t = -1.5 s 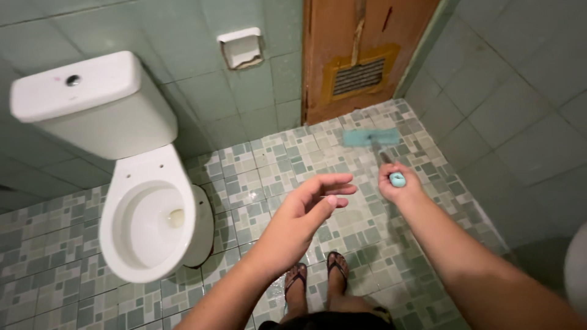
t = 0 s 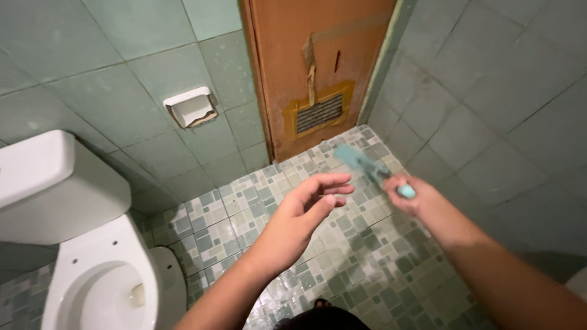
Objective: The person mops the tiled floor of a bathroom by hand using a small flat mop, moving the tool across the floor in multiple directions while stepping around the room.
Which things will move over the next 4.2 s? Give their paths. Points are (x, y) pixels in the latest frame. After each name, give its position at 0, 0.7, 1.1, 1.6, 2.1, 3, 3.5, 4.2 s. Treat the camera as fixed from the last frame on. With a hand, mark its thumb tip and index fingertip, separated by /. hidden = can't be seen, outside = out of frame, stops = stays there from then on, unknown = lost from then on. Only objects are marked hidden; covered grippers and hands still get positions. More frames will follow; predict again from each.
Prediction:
teal flat mop with metal handle: (376, 171) (348, 209) (353, 194) (353, 205) (362, 247) (380, 226) (377, 178) (359, 171)
left hand: (332, 199)/(348, 180) (280, 216)/(299, 195) (253, 252)/(273, 228) (265, 242)/(287, 222) (276, 248)/(296, 227) (342, 218)/(358, 199) (372, 207)/(382, 190) (354, 188)/(357, 197)
right hand: (394, 172)/(397, 175) (374, 210)/(374, 214) (363, 220)/(358, 229) (374, 218)/(365, 221) (381, 285)/(376, 278) (415, 260)/(416, 267) (381, 191)/(383, 197) (412, 186)/(405, 180)

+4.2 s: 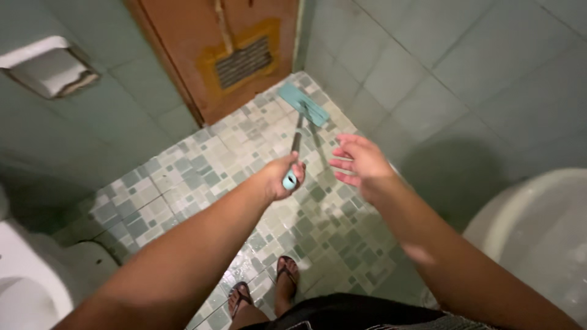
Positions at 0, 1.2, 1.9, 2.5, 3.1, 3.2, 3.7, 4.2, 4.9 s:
teal flat mop with metal handle: (298, 134) (260, 131) (285, 121) (284, 121) (269, 149) (283, 139) (288, 154) (323, 125) (344, 135)
left hand: (296, 154)/(299, 163) (240, 157)/(244, 170) (279, 149)/(275, 157) (281, 154)/(290, 172) (239, 183)/(276, 167) (262, 189)/(279, 182) (219, 160)/(250, 138) (216, 133)/(246, 122) (224, 112)/(252, 106)
right hand: (346, 146)/(340, 139) (294, 186)/(294, 182) (301, 176)/(296, 177) (271, 140)/(267, 148) (281, 170)/(265, 168) (293, 159)/(277, 158) (310, 187)/(294, 187) (340, 149)/(335, 154) (377, 140)/(373, 142)

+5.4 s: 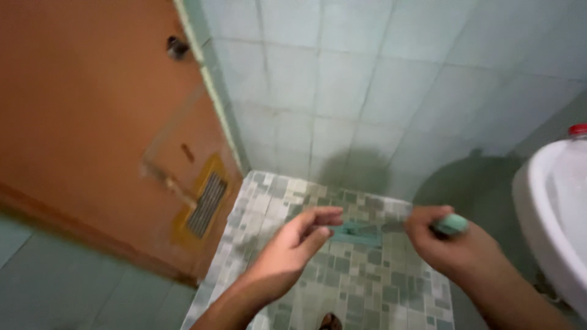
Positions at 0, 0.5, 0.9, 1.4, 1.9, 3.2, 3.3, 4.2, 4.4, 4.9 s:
teal flat mop with metal handle: (389, 228) (401, 217) (387, 220) (310, 240) (339, 261) outside outside (331, 233) (316, 212) (332, 198)
left hand: (326, 230)/(340, 212) (340, 174)/(358, 173) (302, 161)/(322, 167) (269, 162)/(293, 173) (270, 205)/(291, 218) outside outside (317, 160)/(330, 178) (318, 146)/(331, 163) (314, 124)/(321, 143)
right hand: (435, 216)/(444, 215) (456, 230)/(457, 236) (403, 244)/(399, 251) (335, 285)/(329, 290) (336, 306)/(328, 305) outside outside (313, 260)/(308, 241) (303, 235)/(299, 220) (318, 219)/(312, 204)

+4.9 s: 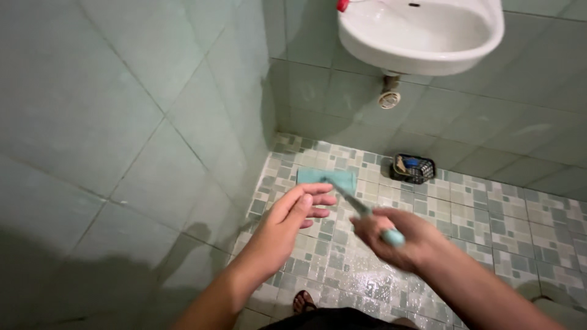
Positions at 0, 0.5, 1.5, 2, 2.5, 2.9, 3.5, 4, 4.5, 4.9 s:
teal flat mop with metal handle: (347, 196) (302, 157) (286, 136) (309, 171) (342, 197) (358, 248) (447, 241) (511, 238) (510, 239) (463, 240)
left hand: (306, 196)/(328, 190) (266, 191)/(288, 186) (233, 113)/(256, 113) (258, 134)/(282, 135) (280, 193)/(306, 195) (312, 200)/(334, 206) (403, 197)/(422, 208) (485, 193)/(502, 208) (507, 179)/(519, 201) (472, 156)/(480, 181)
right hand: (375, 213)/(354, 220) (331, 163)/(311, 174) (313, 139)/(313, 142) (321, 190)/(309, 191) (361, 221)/(358, 226) (399, 284)/(382, 274) (485, 280)/(470, 268) (519, 265)/(515, 262) (511, 276)/(504, 271) (427, 281)/(422, 269)

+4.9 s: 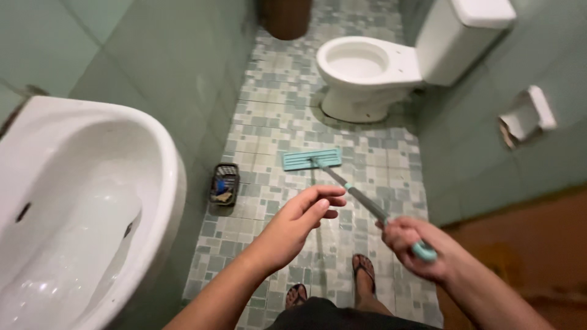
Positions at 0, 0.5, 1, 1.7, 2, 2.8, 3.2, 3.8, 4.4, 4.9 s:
teal flat mop with metal handle: (348, 186) (379, 279) (377, 244) (421, 253) (430, 199) (447, 193) (468, 234) (453, 228) (440, 173) (490, 246)
left hand: (327, 202)/(343, 193) (350, 293)/(371, 284) (354, 291)/(374, 280) (386, 278)/(404, 266) (412, 271)/(428, 258) (479, 258)/(490, 248) (472, 259)/(485, 249) (479, 259)/(492, 250) (480, 254)/(491, 244) (473, 256)/(486, 244)
right hand: (394, 221)/(382, 223) (490, 324)/(466, 329) (426, 264)/(416, 269) (489, 247)/(466, 249) (453, 206)/(456, 215) (471, 214)/(463, 224) (523, 258)/(503, 262) (495, 261)/(480, 269) (461, 192)/(453, 199) (561, 253)/(527, 255)

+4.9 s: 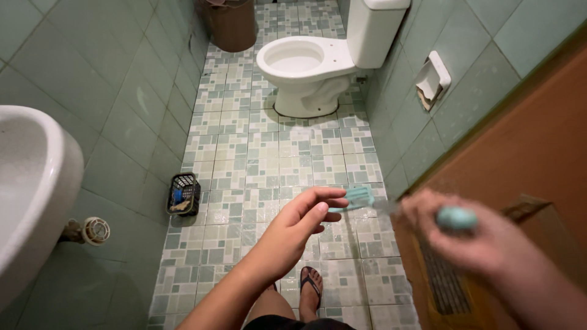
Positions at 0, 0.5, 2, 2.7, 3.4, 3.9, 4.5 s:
teal flat mop with metal handle: (379, 204) (366, 156) (361, 156) (365, 187) (353, 213) (356, 174) (337, 181)
left hand: (324, 206)/(344, 195) (330, 205)/(348, 194) (326, 203)/(344, 192) (325, 203)/(341, 191) (317, 207)/(334, 197) (308, 206)/(324, 194) (303, 204)/(320, 192)
right hand: (432, 198)/(408, 206) (390, 175)/(380, 183) (392, 161)/(383, 170) (406, 208)/(397, 220) (386, 253)/(366, 247) (370, 205)/(369, 204) (362, 191)/(369, 205)

